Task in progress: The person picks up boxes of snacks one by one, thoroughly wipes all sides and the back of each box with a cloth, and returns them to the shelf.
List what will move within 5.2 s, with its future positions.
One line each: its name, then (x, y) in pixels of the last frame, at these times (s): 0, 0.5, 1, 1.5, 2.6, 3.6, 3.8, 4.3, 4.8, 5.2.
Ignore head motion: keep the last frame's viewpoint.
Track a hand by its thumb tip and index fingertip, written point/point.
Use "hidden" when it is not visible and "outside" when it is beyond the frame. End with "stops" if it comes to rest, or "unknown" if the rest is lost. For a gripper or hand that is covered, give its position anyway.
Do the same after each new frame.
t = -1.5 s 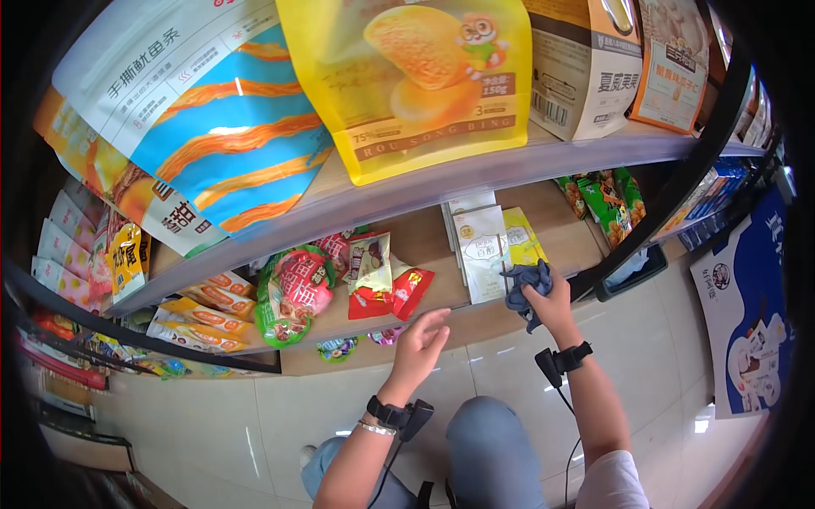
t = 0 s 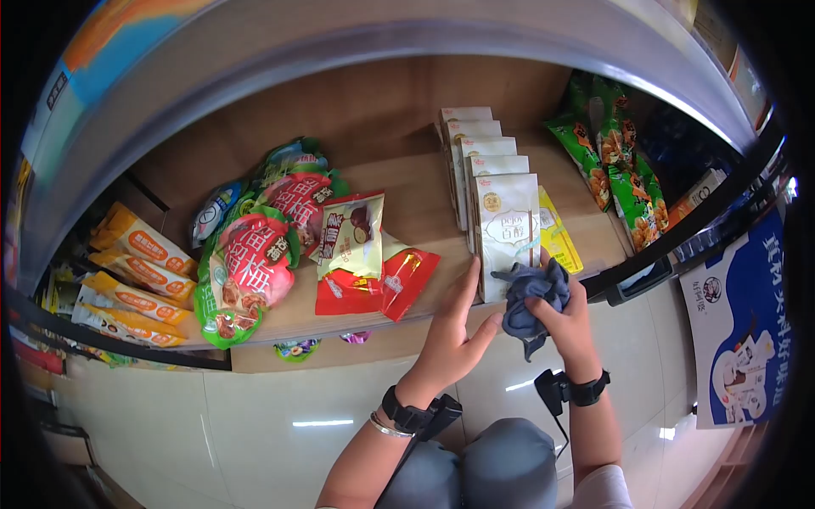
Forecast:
blue-gray cloth: (532, 300) (527, 355) (454, 381) (458, 369) (456, 368) (502, 376) (448, 393) (450, 379) (480, 349) (448, 392)
white Pejoy snack box: (509, 235) (465, 294) (474, 358) (464, 371) (425, 365) (463, 376) (464, 375) (452, 375) (463, 379) (430, 378)
left hand: (496, 315)/(475, 259) (478, 340)/(462, 304) (464, 397)/(461, 349) (458, 400)/(458, 359) (384, 377)/(430, 347) (465, 393)/(456, 351) (465, 401)/(457, 351) (456, 397)/(444, 345) (429, 375)/(447, 343) (396, 364)/(441, 336)
right hand: (529, 299)/(538, 253) (525, 364)/(527, 334) (470, 394)/(469, 369) (471, 388)/(463, 364) (463, 392)/(459, 361) (506, 395)/(505, 370) (471, 411)/(454, 392) (471, 398)/(453, 370) (479, 373)/(470, 338) (460, 412)/(439, 386)

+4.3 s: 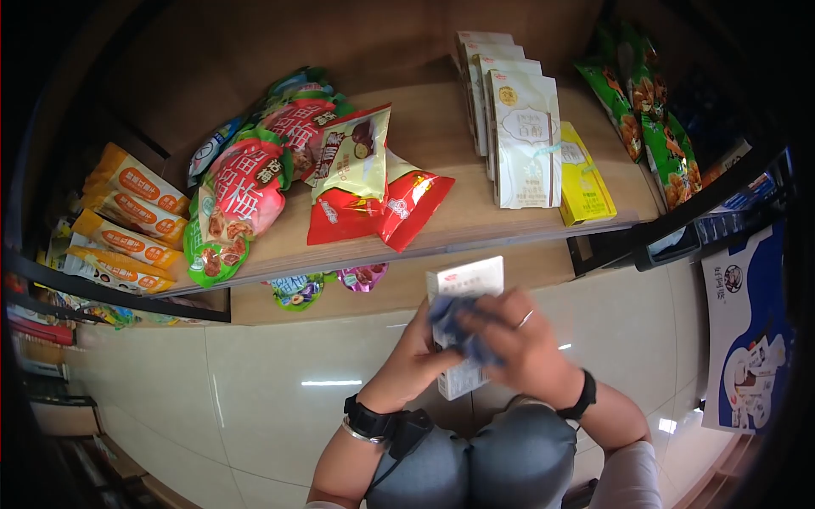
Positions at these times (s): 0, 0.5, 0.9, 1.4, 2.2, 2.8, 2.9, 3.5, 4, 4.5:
blue-gray cloth: (461, 328) (500, 292) (457, 344) (461, 322) (528, 349) (580, 328) (584, 312) (621, 209) (648, 135) (517, 103)
white Pejoy snack box: (463, 326) (475, 331) (437, 326) (436, 328) (493, 328) (558, 291) (557, 282) (578, 171) (589, 30) (447, 73)
left hand: (466, 353)/(456, 288) (435, 320)/(460, 286) (394, 302)/(452, 275) (384, 302)/(446, 280) (517, 366)/(453, 240) (547, 299)/(461, 189) (547, 291)/(461, 183) (535, 278)/(490, 208) (533, 147)/(435, 73) (417, 108)/(408, 101)
right hand: (485, 355)/(465, 316) (497, 324)/(489, 275) (471, 371)/(447, 335) (470, 361)/(449, 326) (493, 384)/(509, 326) (543, 365)/(546, 277) (549, 349)/(548, 265) (602, 209)/(561, 156) (629, 92)/(570, 66) (496, 76)/(510, 71)

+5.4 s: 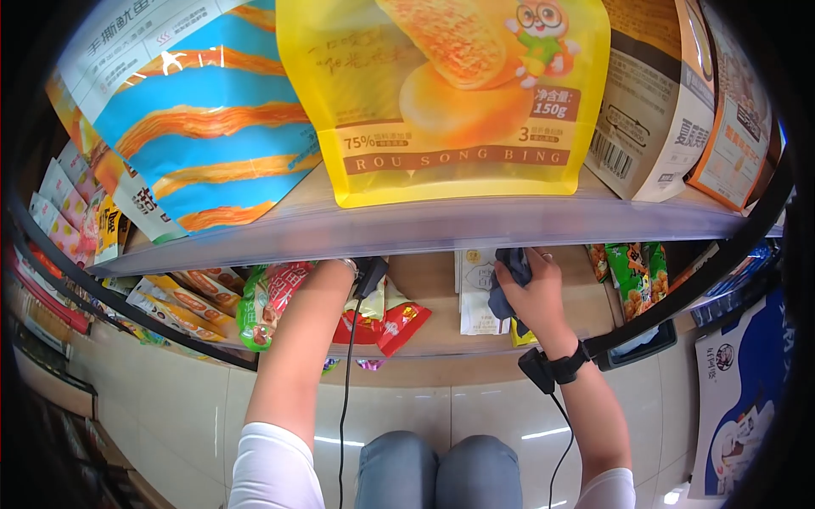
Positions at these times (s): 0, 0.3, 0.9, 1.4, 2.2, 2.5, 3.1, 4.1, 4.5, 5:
blue-gray cloth: (508, 282) (509, 287) (532, 287) (512, 305) (481, 358) (453, 378) (382, 391) (402, 369) (375, 419) (384, 428)
white Pejoy snack box: (481, 288) (481, 288) (481, 288) (484, 284) (435, 344) (410, 372) (405, 381) (390, 382) (386, 379) (378, 384)
left hand: (385, 186)/(388, 185) (384, 178)/(387, 178) (391, 199)/(393, 197) (471, 298)/(457, 270) (423, 354)/(413, 325) (410, 390)/(408, 351) (383, 391)/(403, 360) (358, 372)/(399, 360) (355, 369)/(399, 362) (363, 384)/(385, 359)
right hand: (500, 268)/(511, 254) (504, 261)/(515, 248) (523, 265)/(536, 252) (501, 287)/(508, 277) (461, 342)/(480, 335) (429, 370)/(449, 355) (390, 397)/(377, 371) (400, 394)/(383, 366) (390, 429)/(367, 402) (368, 436)/(379, 402)

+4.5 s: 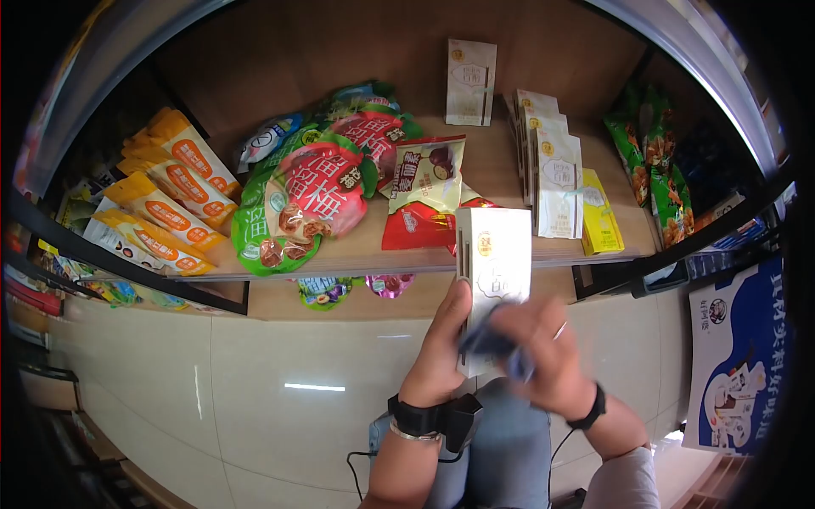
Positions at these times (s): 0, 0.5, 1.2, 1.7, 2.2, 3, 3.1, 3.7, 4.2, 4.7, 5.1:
blue-gray cloth: (497, 344) (523, 352) (556, 321) (520, 378) (528, 348) (541, 323) (513, 352) (508, 346) (538, 315) (563, 277) (541, 338)
white Pejoy snack box: (494, 288) (497, 292) (502, 296) (491, 292) (486, 283) (512, 293) (506, 281) (505, 280) (511, 303) (520, 315) (526, 296)
left hand: (449, 278)/(495, 267) (482, 293)/(484, 261) (502, 300)/(477, 255) (506, 298)/(483, 257) (507, 293)/(490, 269) (515, 303)/(517, 278) (514, 302)/(513, 275) (488, 286)/(512, 272) (486, 285)/(515, 285) (507, 295)/(533, 301) (512, 296)/(507, 252)
right hand: (508, 356)/(497, 318) (486, 372)/(520, 313) (519, 340)/(543, 292) (517, 377)/(524, 345) (529, 356)/(533, 326) (530, 333)/(542, 300) (519, 360)/(522, 329) (507, 362)/(505, 323) (533, 318)/(538, 283) (549, 298)/(559, 256) (505, 366)/(533, 306)

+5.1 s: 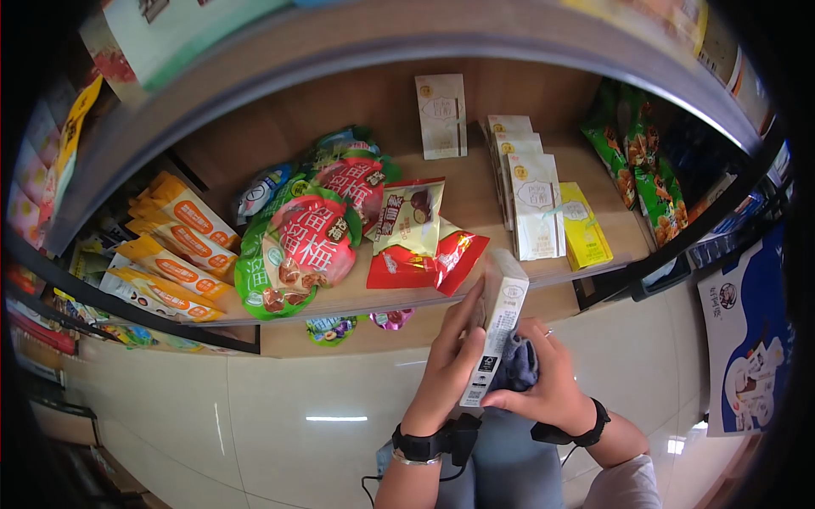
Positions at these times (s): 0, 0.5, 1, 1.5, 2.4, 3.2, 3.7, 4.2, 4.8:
blue-gray cloth: (516, 363) (553, 287) (508, 199) (475, 172) (457, 185) (565, 200) (559, 258) (590, 317) (500, 345)
white Pejoy snack box: (494, 326) (487, 257) (471, 155) hidden hidden (454, 139) stops
white Pejoy snack box: (536, 206) (536, 206) (536, 206) (536, 206) (536, 206) (536, 206) (528, 199) (531, 300) (493, 360)
left hand: (481, 327)/(480, 284) (474, 269)/(446, 225) (454, 140)/(444, 120) (440, 125)/(425, 115) (417, 141)/(405, 131) (492, 173)/(483, 158) (530, 235)/(511, 214) (541, 319)/(536, 288) (491, 377)/(503, 354)
right hand: (483, 391)/(506, 334) (533, 297)/(540, 260) (500, 174)/(507, 142) (466, 120)/(469, 106) (449, 134)/(450, 126) (571, 173)/(574, 148) (567, 241)/(564, 219) (600, 298)/(597, 275) (510, 359)/(509, 327)

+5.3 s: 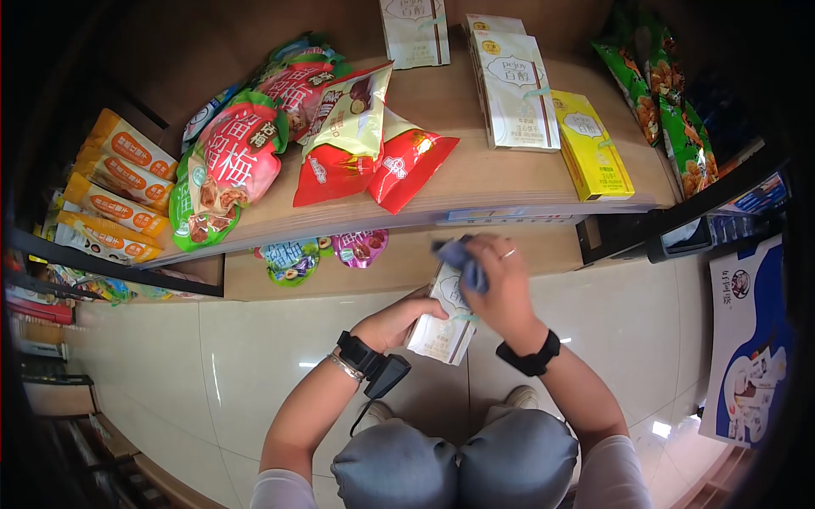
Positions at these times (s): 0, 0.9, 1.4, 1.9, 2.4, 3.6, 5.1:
blue-gray cloth: (461, 261) (430, 348) (443, 323) (466, 277) (478, 290) (444, 326) (446, 330)
white Pejoy snack box: (447, 313) (439, 293) (432, 293) (442, 318) (453, 320) (437, 303) (435, 302)
left hand: (443, 316)/(461, 292) (408, 272)/(447, 272) (428, 290)/(442, 288) (443, 297)/(441, 281) (460, 323)/(461, 299) (416, 299)/(447, 283) (409, 277)/(448, 276)
right hand: (467, 287)/(462, 255) (446, 357)/(426, 334) (448, 340)/(441, 308) (469, 292)/(467, 263) (478, 306)/(477, 279) (452, 340)/(445, 313) (455, 341)/(443, 311)

